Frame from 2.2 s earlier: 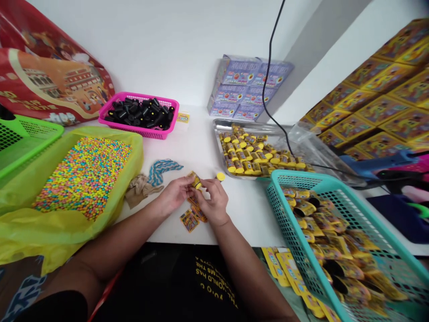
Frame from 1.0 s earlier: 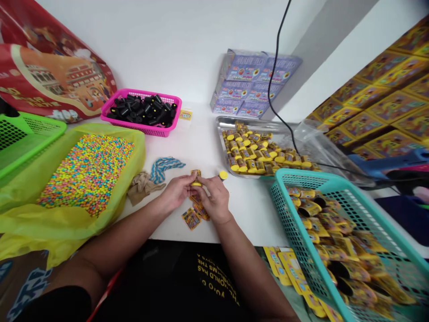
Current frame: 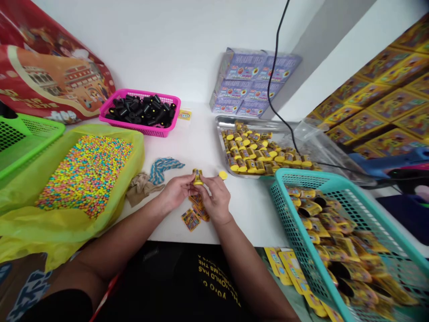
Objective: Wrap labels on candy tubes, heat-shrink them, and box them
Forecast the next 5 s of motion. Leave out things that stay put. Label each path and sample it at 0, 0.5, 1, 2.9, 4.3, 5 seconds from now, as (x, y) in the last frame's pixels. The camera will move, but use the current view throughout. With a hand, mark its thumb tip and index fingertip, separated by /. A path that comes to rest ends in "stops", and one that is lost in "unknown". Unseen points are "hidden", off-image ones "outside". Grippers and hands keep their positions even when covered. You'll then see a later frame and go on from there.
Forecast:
yellow-labeled candy tube: (198, 177) (197, 178) (198, 178) (193, 177) (195, 181) (238, 207)
right hand: (200, 185)/(198, 177) (201, 185)/(197, 181) (202, 185)/(199, 180) (192, 184)/(191, 174) (201, 186)/(195, 184) (238, 216)/(242, 204)

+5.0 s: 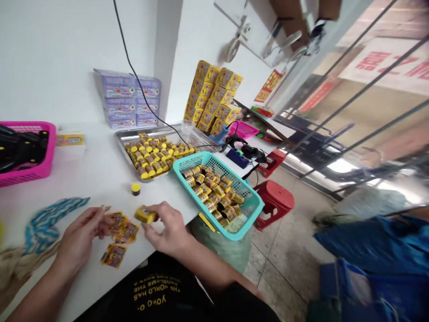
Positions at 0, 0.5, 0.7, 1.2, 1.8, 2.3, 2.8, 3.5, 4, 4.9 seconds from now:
yellow-labeled candy tube: (145, 216) hidden hidden hidden (205, 185) (205, 185) (205, 185) (205, 185) hidden hidden
black candy tube: (136, 192) (136, 192) (136, 192) (135, 194) (87, 217) (87, 220) hidden hidden hidden hidden
yellow tube cap: (135, 187) (135, 187) (135, 187) (135, 190) (86, 212) (86, 214) (81, 218) (72, 226) (72, 222) (80, 218)
left hand: (107, 210)/(110, 210) (101, 206)/(102, 220) (105, 209)/(102, 218) (113, 213)/(109, 217) (88, 219)/(87, 220) (93, 222)/(91, 220) (97, 228)/(94, 230) (97, 235)/(89, 239) (91, 229)/(86, 230) (103, 224)/(94, 229)

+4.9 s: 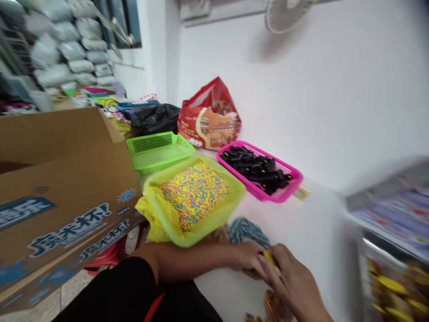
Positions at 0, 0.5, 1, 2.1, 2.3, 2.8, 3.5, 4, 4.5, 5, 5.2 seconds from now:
black candy tube: hidden hidden hidden hidden hidden (260, 248) (261, 252) (261, 252) (265, 259) stops
yellow tube cap: (269, 258) hidden hidden hidden hidden (264, 248) (266, 250) (267, 252) (274, 263) (273, 258) (275, 259)

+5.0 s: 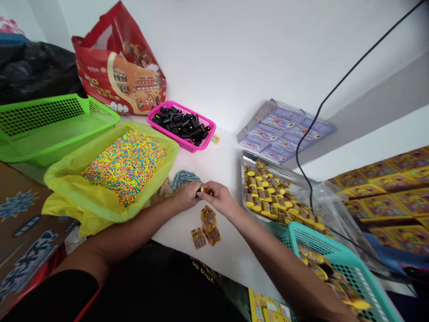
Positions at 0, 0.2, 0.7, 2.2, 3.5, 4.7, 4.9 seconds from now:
black candy tube: (199, 192) (199, 192) (200, 194) (191, 188) (196, 186) (195, 187) (196, 190)
yellow tube cap: (202, 190) (203, 190) (207, 191) hidden hidden (207, 182) (211, 182)
left hand: (204, 195)/(199, 193) (206, 195)/(199, 194) (211, 203)/(210, 195) (197, 173)/(194, 183) (202, 196)/(202, 190) (208, 195)/(199, 190) (211, 198)/(200, 191)
right hand: (196, 193)/(202, 192) (198, 194)/(203, 193) (205, 195)/(201, 190) (195, 181)/(191, 179) (199, 181)/(197, 183) (210, 175)/(205, 180) (210, 180)/(210, 181)

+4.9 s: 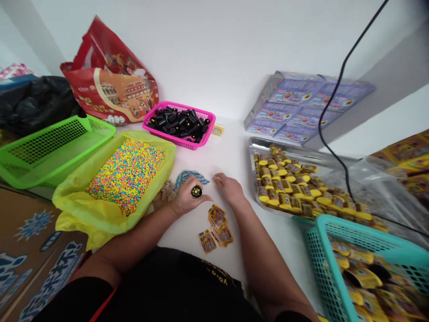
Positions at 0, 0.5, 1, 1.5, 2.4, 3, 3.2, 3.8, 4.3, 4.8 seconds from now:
black candy tube: (196, 191) (199, 188) (233, 176) (266, 165) (265, 176) (250, 168) (239, 169) (230, 174) (226, 173) (230, 168)
black candy tube: hidden hidden hidden hidden (220, 147) (209, 169) (209, 172) (209, 177) stops
left hand: (213, 199)/(201, 192) (206, 192)/(198, 180) (207, 147)/(206, 143) (200, 131)/(197, 126) (231, 149)/(218, 152) (214, 174)/(210, 167) (214, 176)/(211, 170) (215, 183)/(212, 176) (218, 184)/(212, 177) (215, 183)/(211, 176)
right hand: (215, 178)/(216, 178) (195, 190)/(194, 182) unknown

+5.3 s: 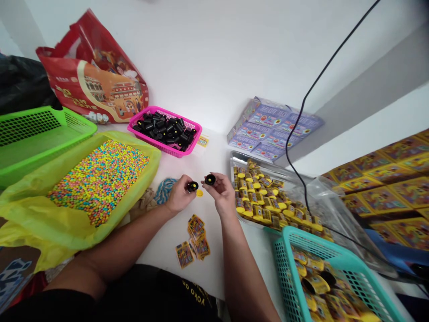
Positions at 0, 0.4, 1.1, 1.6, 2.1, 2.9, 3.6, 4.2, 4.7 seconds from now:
black candy tube: (210, 180) (213, 182) (222, 163) stops
yellow tube cap: (199, 192) (199, 192) (200, 191) (201, 191) (197, 190) (209, 189) (206, 189) stops
black candy tube: (192, 186) (192, 185) (188, 182) (193, 191) (192, 192) (205, 192) (196, 198) (198, 192) (201, 194)
left hand: (195, 192)/(193, 185) (197, 191)/(196, 181) (195, 186)/(190, 179) (199, 197)/(196, 189) (200, 198)/(195, 193) (190, 180)/(186, 182) (199, 185)/(192, 193) (204, 195)/(202, 192) (204, 188)/(200, 192)
right hand: (205, 185)/(211, 174) (207, 184)/(214, 180) (197, 191)/(201, 188) (203, 185)/(199, 188) (197, 186)/(197, 192) (208, 182)/(209, 189) (199, 184)/(192, 190) (205, 183)/(197, 189) (206, 182)/(196, 186)

